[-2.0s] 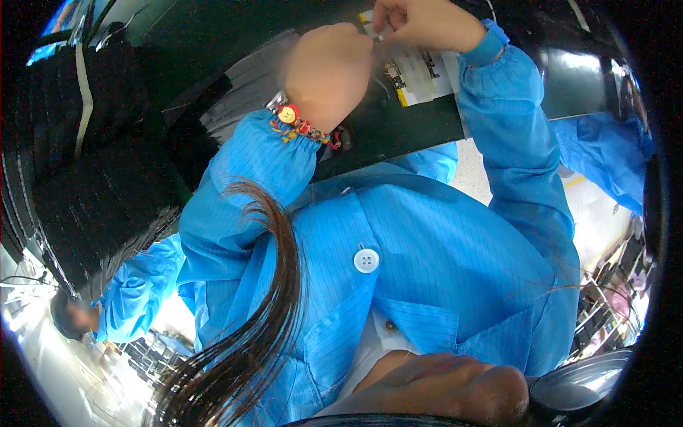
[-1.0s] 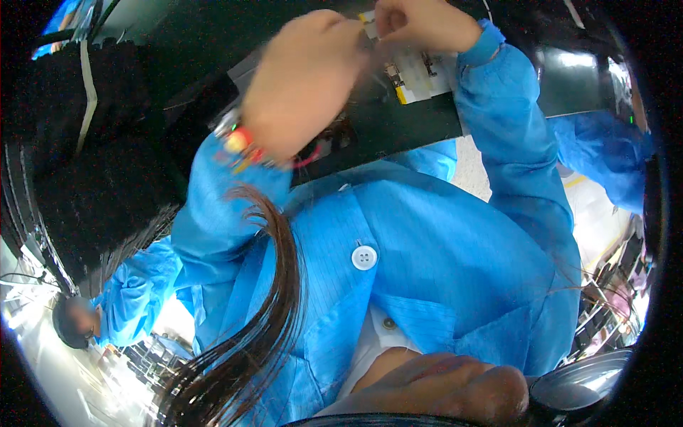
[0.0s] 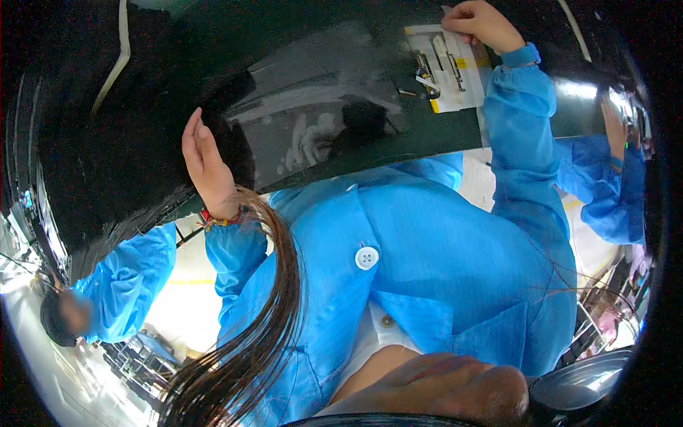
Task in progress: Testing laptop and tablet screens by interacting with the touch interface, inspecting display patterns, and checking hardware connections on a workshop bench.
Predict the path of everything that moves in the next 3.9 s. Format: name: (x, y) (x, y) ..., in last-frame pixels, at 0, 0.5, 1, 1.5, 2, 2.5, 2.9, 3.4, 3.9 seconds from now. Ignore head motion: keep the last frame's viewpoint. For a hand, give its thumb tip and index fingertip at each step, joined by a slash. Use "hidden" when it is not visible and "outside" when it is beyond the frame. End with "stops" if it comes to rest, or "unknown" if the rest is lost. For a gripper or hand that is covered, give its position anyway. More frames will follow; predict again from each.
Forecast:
tablet display panel: (304, 107) (306, 91) (330, 60) (313, 68) (299, 71) (302, 73) (318, 49) (323, 64) (312, 68)
white USB cable: (492, 18) (476, 7) stops
clear protective film with red tab: (304, 107) (304, 92) (325, 62) (300, 72) (286, 76) (290, 78) (316, 48) (315, 66) (281, 80)
left hand: (200, 129)/(196, 112) (177, 92)/(203, 72) (202, 41)/(243, 34) (195, 39)/(238, 26) (192, 40)/(231, 26) (193, 37)/(233, 15) (231, 76)/(236, 47) (230, 57)/(243, 39) (211, 57)/(209, 39)
right hand: (446, 24)/(449, 26) (418, 37)/(426, 19) (336, 144)/(353, 106) (321, 148)/(319, 141) (269, 68)/(265, 55) (207, 31)/(190, 21) (239, 127)/(229, 109) (379, 138)/(359, 120) outside

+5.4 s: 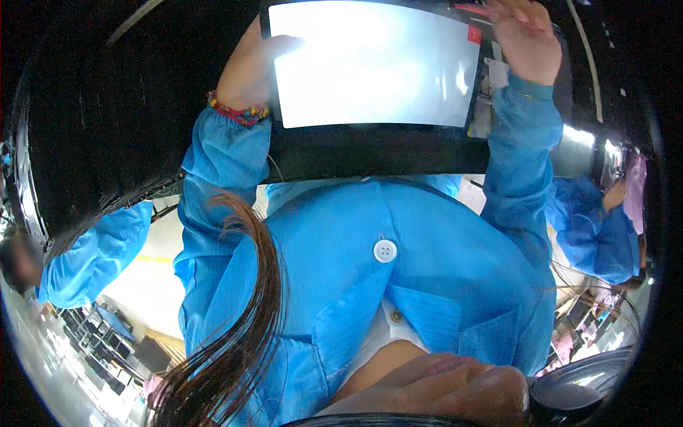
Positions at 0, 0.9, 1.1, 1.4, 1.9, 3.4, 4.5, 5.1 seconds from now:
tablet display panel: (371, 64) (370, 65) (371, 64) (373, 63) (367, 65) (375, 67) (335, 67) (329, 68)
white USB cable: (531, 58) (531, 58) (531, 58) (531, 58) (531, 58) (531, 58) (537, 87) (548, 97)
clear protective film with red tab: (470, 64) (504, 80) (436, 91) (391, 81) (374, 68) (375, 67) (335, 67) (329, 68)
left hand: (295, 43)/(296, 19) (238, 11)/(268, 3) (247, 6)/(286, 0) (251, 5)/outside (248, 4)/outside (248, 3)/outside (215, 16)/(258, 12) unknown
right hand: (543, 23)/(545, 32) (551, 45)/(555, 50) (478, 80)/(491, 73) (385, 132)/(365, 117) (375, 83)/(358, 49) (413, 146)/(404, 130) (448, 22)/(449, 13) (473, 79)/(471, 71)

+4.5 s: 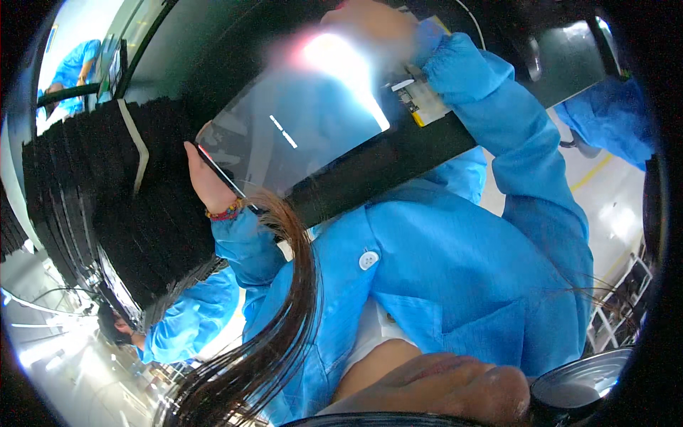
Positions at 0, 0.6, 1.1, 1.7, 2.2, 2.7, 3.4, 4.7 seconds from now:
white USB cable: (473, 17) (482, 21) (481, 20) (480, 22) outside outside outside (474, 15)
right hand: (340, 31)/(336, 22) (378, 74)/(375, 66) (381, 74)/(380, 63) (374, 78)/(373, 68) (502, 25)/(499, 8) (503, 31)/(504, 14) (392, 81)/(370, 63) (376, 72)/(377, 68)

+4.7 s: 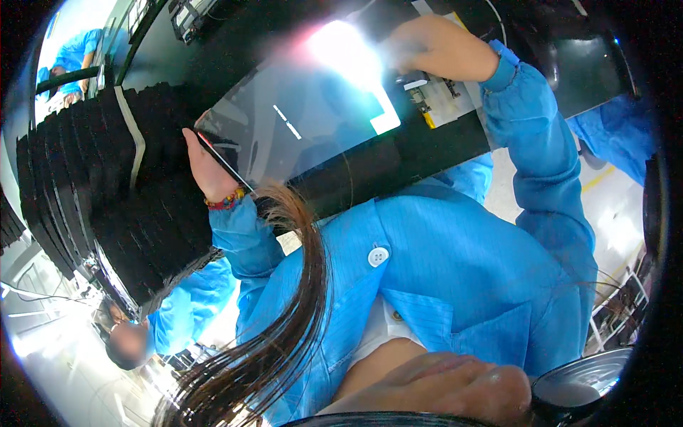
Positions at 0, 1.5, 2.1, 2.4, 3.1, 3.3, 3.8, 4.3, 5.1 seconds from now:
tablet display panel: (299, 115) (313, 100) (312, 102) (311, 103) (308, 103) (310, 98) (308, 107) stops
white USB cable: (498, 17) outside outside outside outside outside outside (486, 1) (482, 3)
clear protective film with red tab: (299, 115) (313, 100) (312, 102) (311, 103) (308, 103) (310, 98) (308, 107) stops
left hand: (187, 129)/(215, 109) (203, 117)/(228, 99) (203, 118)/(226, 101) unknown
right hand: (394, 66)/(395, 60) (432, 127)/(418, 107) (433, 48)/(406, 33) (416, 60)/(400, 43) (370, 119)/(377, 108) (369, 95)/(378, 88) (392, 16)/(388, 3) (395, 64)/(397, 54) (395, 65)/(389, 52)

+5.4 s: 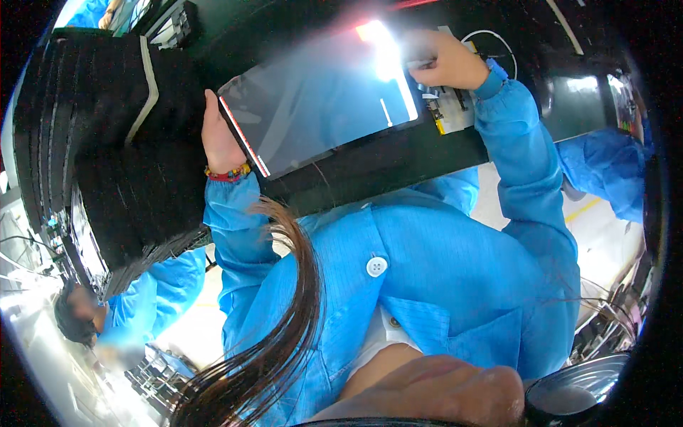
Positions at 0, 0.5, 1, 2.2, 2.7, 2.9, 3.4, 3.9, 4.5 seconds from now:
white USB cable: (494, 33) (487, 33) (488, 34) (447, 17) (434, 19) (432, 19) (443, 18) (493, 26) (493, 26)
right hand: (410, 73)/(407, 61) (415, 71)/(408, 58) (416, 70)/(409, 58) (450, 46)/(448, 39) (446, 46)/(447, 40) (445, 47)/(445, 40) (449, 50)/(449, 31) (426, 86)/(428, 63) (427, 77)/(430, 55)

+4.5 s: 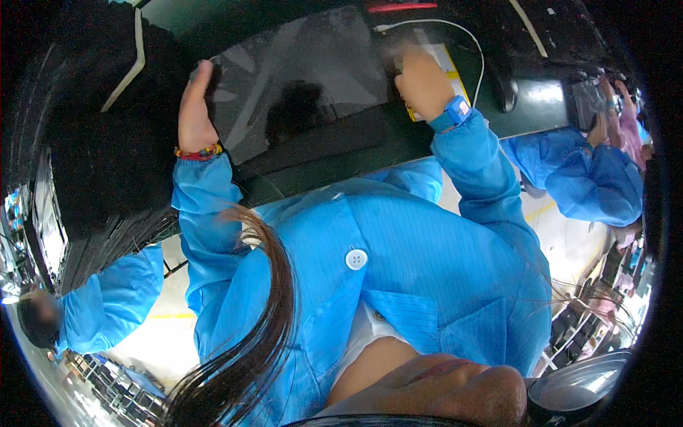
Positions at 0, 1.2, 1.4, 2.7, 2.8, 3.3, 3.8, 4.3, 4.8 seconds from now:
tablet display panel: (297, 83) (302, 118) (300, 114) (261, 21) (255, 22) (252, 17) outside outside outside
red pen: (402, 7) (402, 7) (402, 7) outside outside outside outside (436, 4) (436, 4)
left hand: (202, 67)/(222, 62) (230, 182)/(238, 149) (233, 180)/(240, 141) (306, 45)/(317, 20) (303, 42)/(313, 19) (303, 38)/(316, 14) outside (305, 6)/outside (202, 176)/(194, 153)
right hand: (399, 73)/(404, 53) (378, 94)/(371, 48) (439, 45)/(434, 30) (339, 4)/(353, 3) (338, 4)/(354, 3) (338, 3)/(355, 1) (459, 12)/outside outside outside

